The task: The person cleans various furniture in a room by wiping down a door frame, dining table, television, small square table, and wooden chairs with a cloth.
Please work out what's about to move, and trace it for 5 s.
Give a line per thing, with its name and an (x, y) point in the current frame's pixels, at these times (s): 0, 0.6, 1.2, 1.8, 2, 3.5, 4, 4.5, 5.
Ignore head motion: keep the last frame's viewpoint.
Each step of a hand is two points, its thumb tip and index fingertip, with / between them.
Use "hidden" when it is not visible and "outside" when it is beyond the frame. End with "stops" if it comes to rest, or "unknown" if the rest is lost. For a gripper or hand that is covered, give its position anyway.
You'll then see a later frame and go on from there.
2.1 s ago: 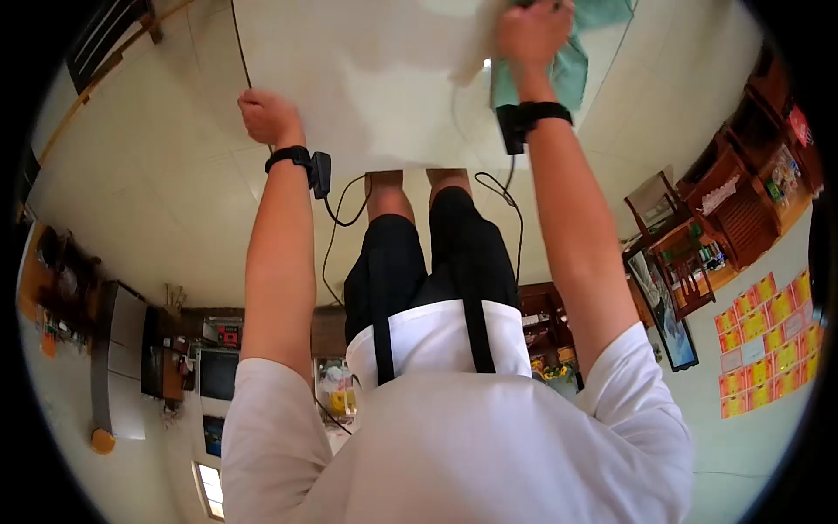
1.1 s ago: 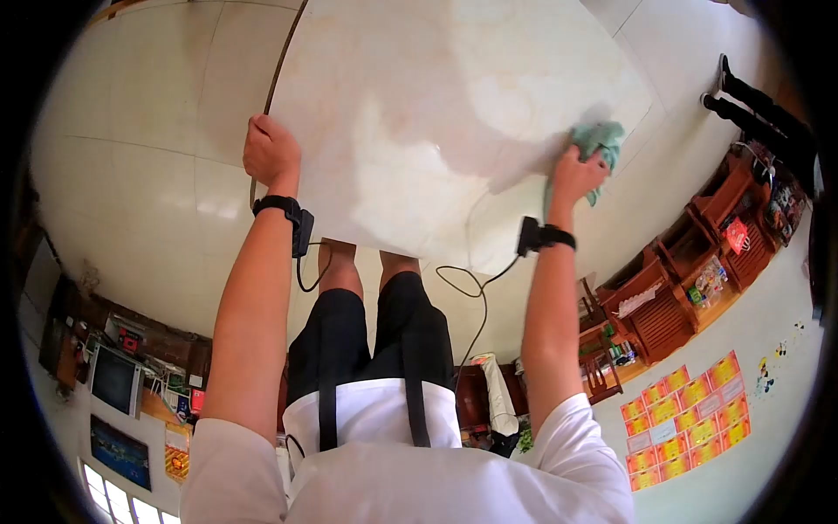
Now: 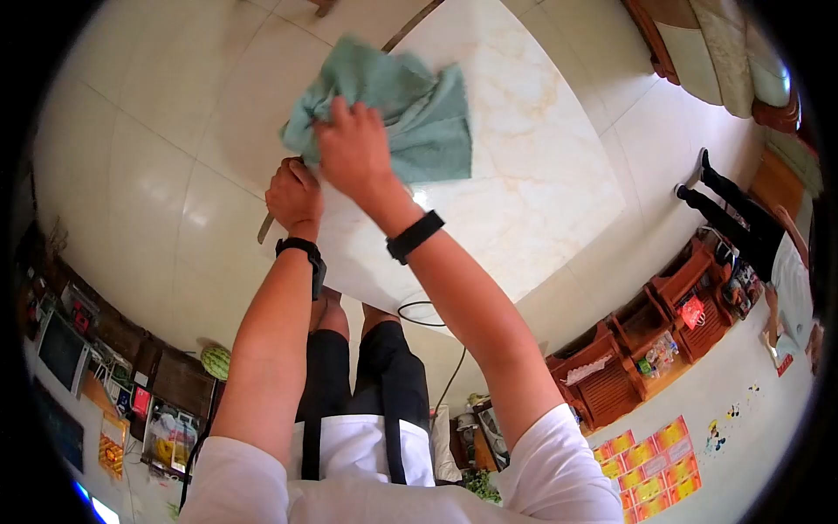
green cleaning cloth: (382, 111) (535, 132) (585, 220) (432, 306) (425, 301) (429, 262) (447, 284) (369, 255) (447, 259)
left hand: (294, 162)/(296, 168) (295, 161)/(296, 164) (298, 163)/(300, 165) (301, 163)/(302, 164) (302, 166)/(302, 167) (522, 472)/(553, 428) (491, 462)/(518, 440) (366, 264)/(370, 250) (421, 254)/(434, 235)
right hand: (338, 139)/(326, 113) (551, 85)/(562, 71) (603, 197)/(625, 202) (442, 294)/(447, 300) (433, 292)/(438, 301) (469, 256)/(459, 276) (470, 291)/(474, 304) (385, 253)/(375, 278) (487, 286)/(502, 278)

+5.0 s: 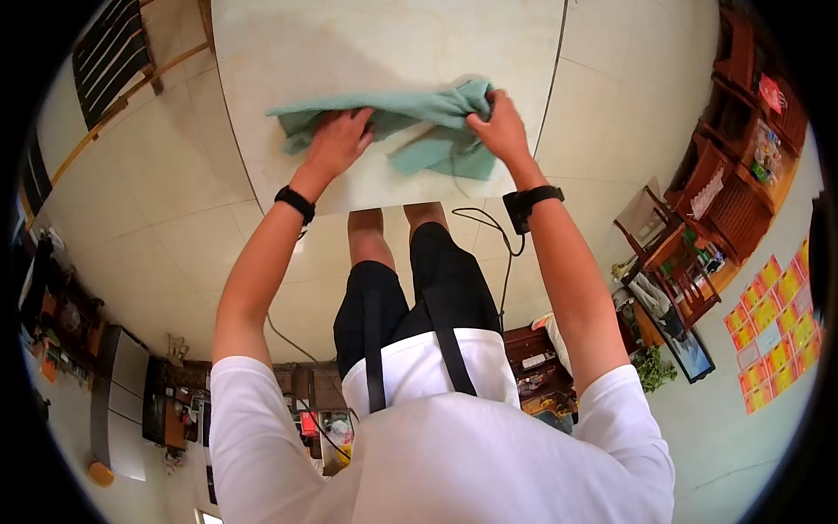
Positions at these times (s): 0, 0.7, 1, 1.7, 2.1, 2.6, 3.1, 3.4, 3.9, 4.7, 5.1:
green cleaning cloth: (399, 118) (324, 170) (307, 194) (318, 200) (406, 176) (492, 169) (475, 179) (417, 174) (388, 143) (413, 108) (429, 159)
left hand: (368, 129)/(365, 106) (288, 166)/(284, 135) (281, 234)/(277, 205) (275, 237)/(285, 218) (337, 243)/(356, 230) (395, 232)/(398, 225) (430, 224)/(433, 222) (381, 230)/(387, 216) (351, 146)/(353, 122) (341, 100)/(338, 73) (411, 176)/(401, 163)
right hand: (468, 116)/(485, 100) (357, 213)/(339, 180) (315, 226)/(298, 184) (312, 234)/(293, 199) (387, 190)/(391, 143) (493, 164)/(526, 132) (439, 201)/(474, 164) (397, 191)/(407, 140) (421, 168)/(418, 144) (466, 161)/(477, 119) (458, 183)/(467, 162)

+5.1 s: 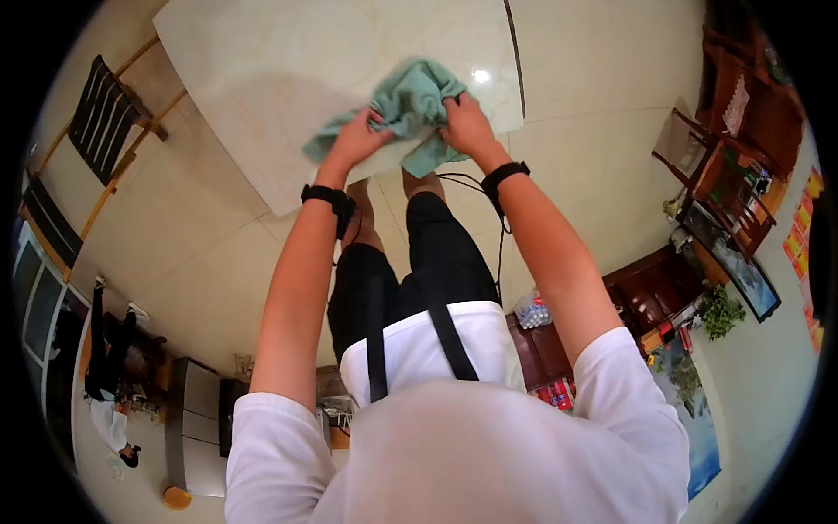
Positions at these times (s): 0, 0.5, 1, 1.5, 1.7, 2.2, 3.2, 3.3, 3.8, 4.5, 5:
green cleaning cloth: (403, 111) (343, 159) (283, 170) (315, 168) (309, 150) (308, 116) (370, 146) (387, 161) (605, 302) (716, 298) (757, 282)
left hand: (389, 133)/(379, 124) (334, 185)/(331, 177) (261, 189)/(243, 179) (312, 191)/(265, 179) (299, 175)/(256, 143) (294, 144)/(237, 112) (332, 175)/(341, 139) (345, 189)/(355, 153) (572, 322)/(567, 290) (719, 305)/(727, 287) (772, 241)/(776, 238)
right hand: (443, 127)/(444, 104) (361, 197)/(365, 178) (317, 192)/(296, 180) (371, 177)/(375, 135) (356, 156)/(366, 110) (360, 123)/(369, 74) (405, 158)/(391, 139) (432, 172)/(424, 159) (633, 297)/(640, 281) (701, 307)/(706, 306) (746, 311)/(747, 306)

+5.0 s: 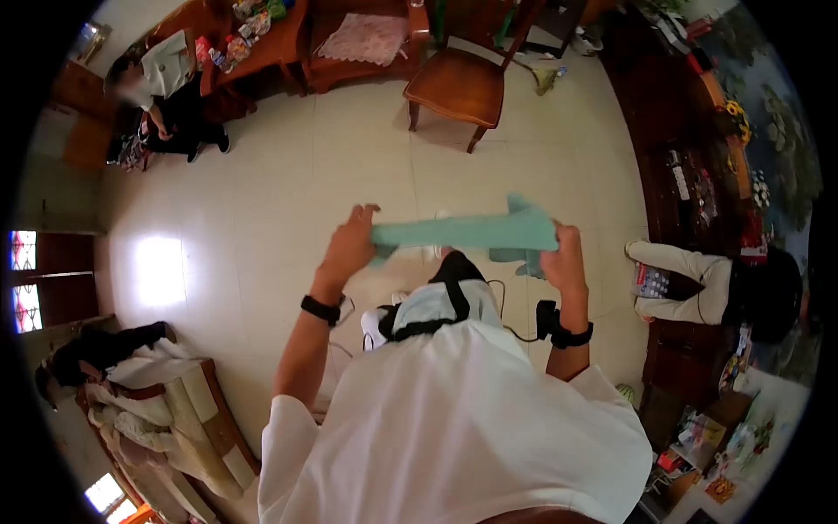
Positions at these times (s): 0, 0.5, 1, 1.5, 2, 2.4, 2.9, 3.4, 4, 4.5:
green cleaning cloth: (469, 233) (442, 66) (393, 47) (350, 2) (312, 31) (301, 27) (286, 34) (284, 31) (282, 29) (292, 10)
left hand: (381, 244)/(378, 214) (425, 136)/(428, 133) (348, 47)/(341, 58) (313, 27)/(314, 32) (295, 62)/(293, 69) (294, 32)/(295, 37) (279, 37)/(279, 48) (272, 55)/(277, 60) stops
right hand: (539, 237)/(533, 227) (455, 47)/(444, 39) (457, 48)/(445, 40) outside (310, 4)/(320, 14) (307, 20)/(315, 29) (285, 37)/(283, 37) (283, 24)/(284, 19) (280, 36)/(282, 33) (291, 16)/(294, 14)

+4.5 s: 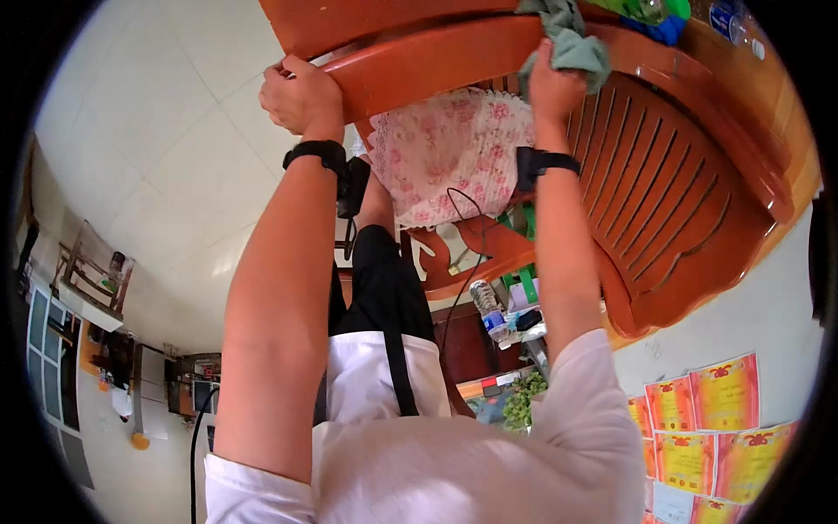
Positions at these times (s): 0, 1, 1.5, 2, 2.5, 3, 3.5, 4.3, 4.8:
green cleaning cloth: (570, 46) (394, 81) (417, 63) (490, 91) (452, 74) (410, 59) (375, 107) (430, 113) (357, 108)
left hand: (289, 61)/(290, 67) (281, 67)/(294, 59) (290, 69)/(288, 69) (282, 70)/(289, 70) (280, 65)/(290, 67) (293, 57)/(281, 63) (388, 96)/(379, 52) (432, 120)/(452, 120) (307, 110)/(328, 91)
right hand: (537, 41)/(552, 45) (384, 96)/(407, 96) (422, 45)/(421, 51) (550, 37)/(561, 41) (532, 43)/(540, 40) (361, 82)/(380, 65) (328, 141)/(334, 122) (409, 158)/(420, 133) (435, 184)/(467, 170)

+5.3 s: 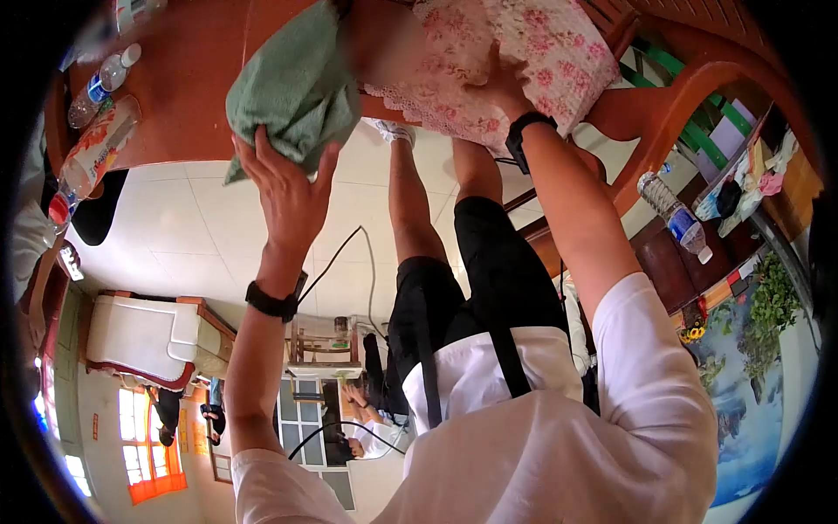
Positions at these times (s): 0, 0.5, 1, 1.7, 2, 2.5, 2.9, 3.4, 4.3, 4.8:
green cleaning cloth: (295, 94) (292, 79) (293, 102) (298, 138) (295, 160) (304, 85) outside outside outside outside
pink floral seat cushion: (495, 68) (491, 62) (492, 68) (492, 53) (488, 58) (513, 26) (504, 8) stops
left hand: (332, 146)/(258, 122) (313, 133)/(257, 102) (318, 149)/(243, 131) (312, 167)/(251, 144) (308, 185)/(256, 165) (316, 123)/(256, 87) outside (238, 57)/(251, 71) (257, 56)/(254, 65) (244, 56)/(244, 59)
right hand: (460, 89)/(494, 43) (461, 109)/(484, 65) (516, 73)/(531, 47) (542, 13)/(571, 2) (547, 14)/(563, 11) outside outside outside (292, 18)/outside outside

